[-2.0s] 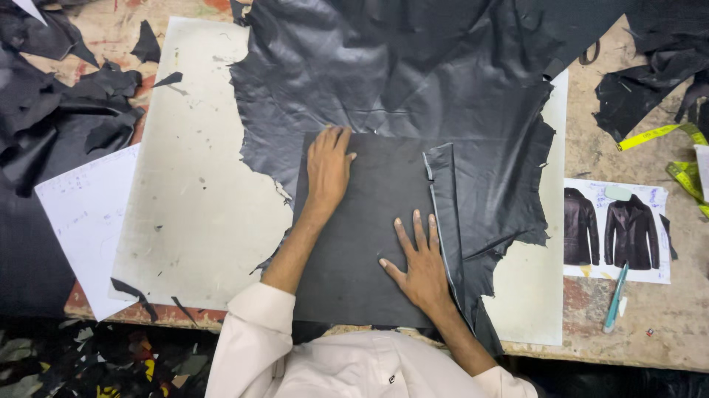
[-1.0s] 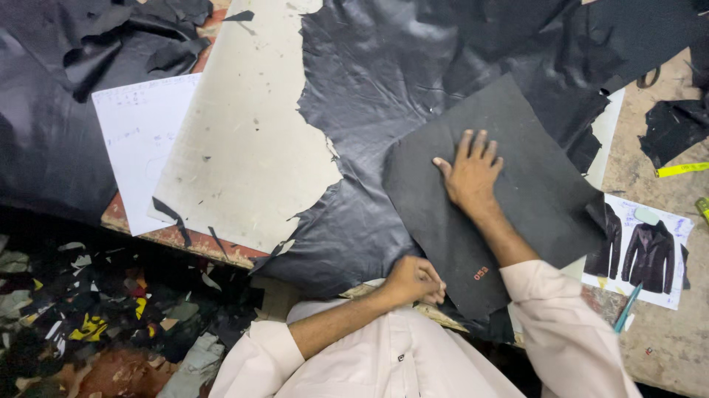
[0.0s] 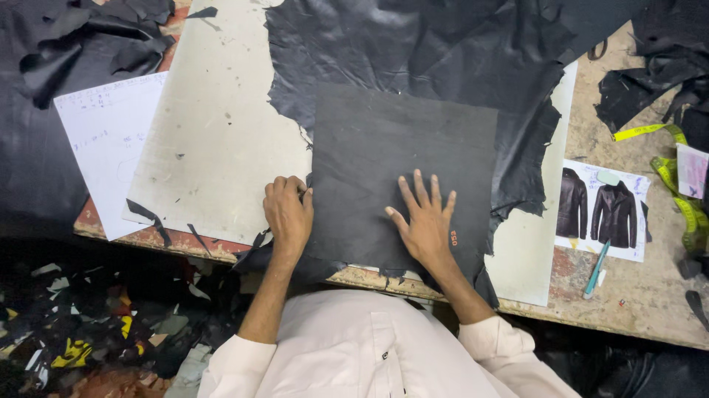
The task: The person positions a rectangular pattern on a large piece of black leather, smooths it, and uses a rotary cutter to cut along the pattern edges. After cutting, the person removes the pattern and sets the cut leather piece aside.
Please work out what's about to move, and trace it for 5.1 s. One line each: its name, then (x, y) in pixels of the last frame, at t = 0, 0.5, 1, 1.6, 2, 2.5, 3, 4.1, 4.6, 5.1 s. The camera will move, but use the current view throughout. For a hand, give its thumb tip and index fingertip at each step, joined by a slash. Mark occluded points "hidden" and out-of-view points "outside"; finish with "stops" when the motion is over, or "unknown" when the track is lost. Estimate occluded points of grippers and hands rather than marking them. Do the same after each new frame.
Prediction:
left hand: (309, 191)/(302, 189) (303, 183)/(298, 178) (297, 191)/(301, 183) (306, 188)/(309, 174) (343, 203)/(344, 173) (345, 211)/(344, 176) (343, 213)/(341, 180) (393, 108)/(390, 100) (398, 93)/(393, 85) (399, 89)/(400, 72)
right hand: (387, 212)/(402, 179) (398, 218)/(419, 187) (398, 222)/(418, 191) (396, 219)/(418, 189) (394, 219)/(416, 187) (396, 223)/(418, 192) (396, 224)/(417, 193) (395, 230)/(416, 196) stops

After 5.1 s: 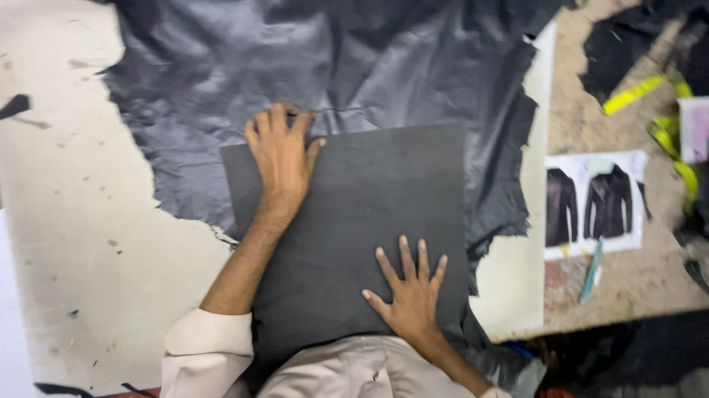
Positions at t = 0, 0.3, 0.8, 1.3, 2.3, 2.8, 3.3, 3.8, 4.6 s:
left hand: (319, 139)/(314, 118) (370, 244)/(367, 219) (364, 276)/(350, 236) (426, 290)/(417, 255) (446, 317)/(432, 263) (409, 288)/(389, 253) (353, 292)/(303, 261) (354, 298)/(310, 258) (347, 302)/(306, 259)
right hand: (365, 293)/(379, 249) (356, 293)/(370, 251) (376, 327)/(389, 298) (452, 340)/(463, 335) (495, 336)/(504, 329) (451, 353)/(448, 338) (446, 355)/(443, 338) (432, 368)/(435, 345) (433, 375)/(435, 354)

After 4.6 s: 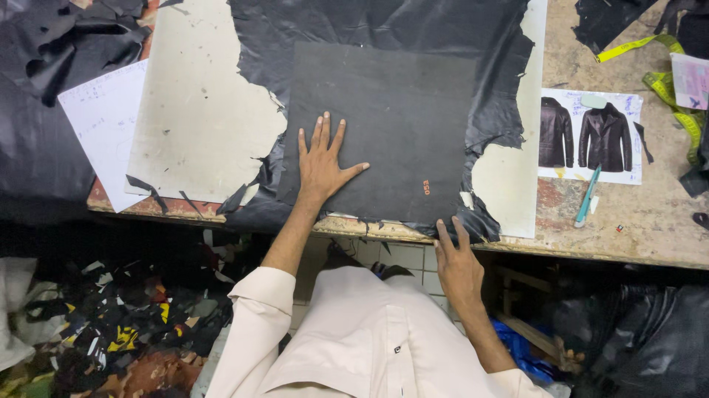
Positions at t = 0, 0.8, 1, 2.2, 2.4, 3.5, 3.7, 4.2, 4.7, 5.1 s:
dark grey rectangular pattern piece: (379, 135) (379, 135) (379, 135) (377, 126) (379, 128) (372, 129) (373, 128) (373, 128) (376, 119) (364, 120)
left hand: (368, 167)/(341, 120) (368, 160)/(340, 115) (365, 160)/(345, 121) (341, 193)/(342, 187) (340, 206)/(345, 197) (349, 211)/(348, 193) (351, 185)/(350, 167) (356, 46)/(349, 25) (355, 42)/(350, 34) (357, 39)/(349, 37)
right hand: (435, 244)/(439, 222) (439, 235)/(440, 217) (429, 225)/(425, 210) (434, 208)/(424, 200) (430, 213)/(422, 202) (419, 218)/(421, 199) (423, 192)/(425, 178) (361, 133)/(379, 103) (363, 143)/(380, 115) (363, 148)/(380, 119)

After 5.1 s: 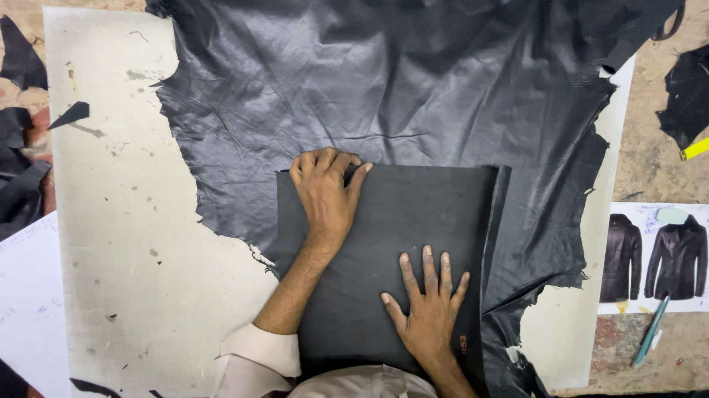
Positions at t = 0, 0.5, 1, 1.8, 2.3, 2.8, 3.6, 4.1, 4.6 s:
dark grey rectangular pattern piece: (382, 265) (402, 267) stops
left hand: (370, 166)/(356, 161) (378, 194)/(361, 165) (371, 280)/(348, 246) (271, 310)/(268, 311) (265, 309)/(265, 308) (274, 310)/(269, 304) (267, 308)/(259, 293) (267, 299)/(256, 305) (274, 289)/(226, 273)
right hand: (382, 297)/(403, 259) (385, 294)/(404, 255) (385, 296)/(404, 261) (387, 292)/(407, 256) (389, 291)/(408, 254) (321, 324)/(313, 286) (320, 323)/(315, 276) (312, 327)/(306, 278) (311, 326)/(303, 279)

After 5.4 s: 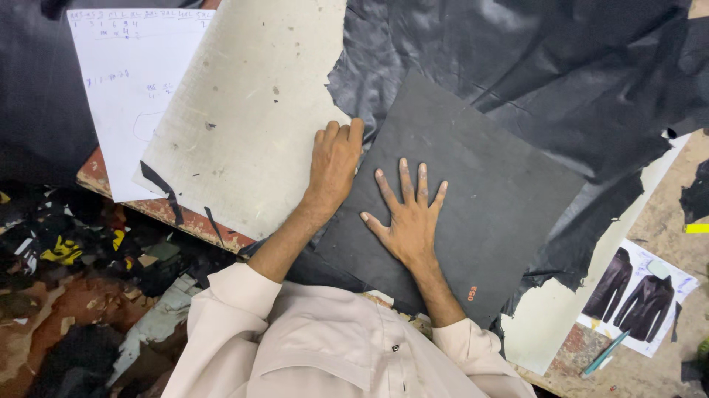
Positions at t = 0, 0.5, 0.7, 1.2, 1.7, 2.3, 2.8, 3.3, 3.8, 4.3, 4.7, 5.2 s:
dark grey rectangular pattern piece: (452, 199) (452, 199) (452, 199) (452, 199) (444, 204) (443, 200) (441, 203) (440, 196) (444, 200) (441, 194) (436, 193) (428, 193)
left hand: (354, 144)/(359, 136) (359, 197)/(372, 172) (357, 203)/(367, 178) (378, 234)/(397, 232) (382, 295)/(387, 288) (383, 286)/(388, 280) (373, 296)/(383, 293) (381, 297)/(383, 293) (389, 300)/(384, 297) (388, 295)/(385, 293) stops
right hand: (363, 216)/(379, 173) (361, 216)/(377, 173) (376, 228)/(394, 188) (444, 331)/(448, 315) (466, 334)/(468, 327) (452, 341)/(456, 322) (436, 335)/(436, 320) (437, 334)/(441, 324) (426, 336)/(434, 325) (426, 310)/(432, 308) stops

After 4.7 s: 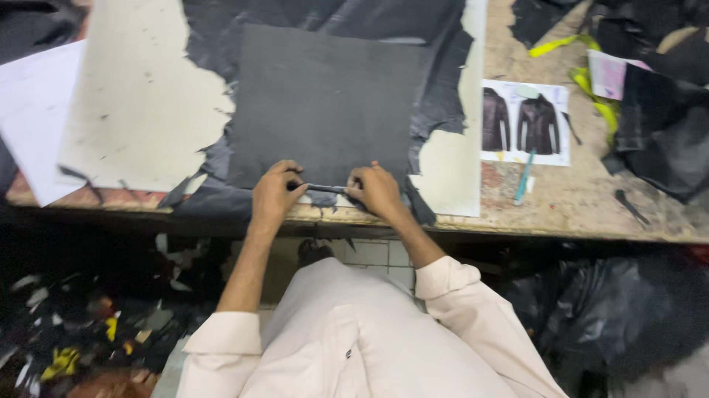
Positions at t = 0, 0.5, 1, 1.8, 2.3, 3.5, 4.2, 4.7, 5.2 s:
dark grey rectangular pattern piece: (325, 111) (317, 112) (322, 112) (324, 117) (323, 121) (322, 126) (339, 114) (580, 45) (580, 45)
large black leather hide: (332, 24) (332, 24) (332, 24) (332, 24) (332, 24) (332, 24) (332, 24) (322, 58) (318, 27)
left hand: (306, 186)/(299, 184) (303, 186)/(299, 184) (302, 186)/(298, 183) (298, 181)/(297, 175) (297, 181)/(300, 167) (301, 176)/(300, 170) (353, 134)/(360, 121) (214, 174)/(178, 150) (235, 125)/(224, 98)
right hand: (348, 190)/(353, 187) (344, 190)/(351, 187) (345, 191)/(351, 188) (347, 207)/(345, 181) (341, 185)/(349, 177) (343, 185)/(349, 180) (368, 148)/(365, 111) (414, 166)/(429, 162) (362, 103)/(363, 106)

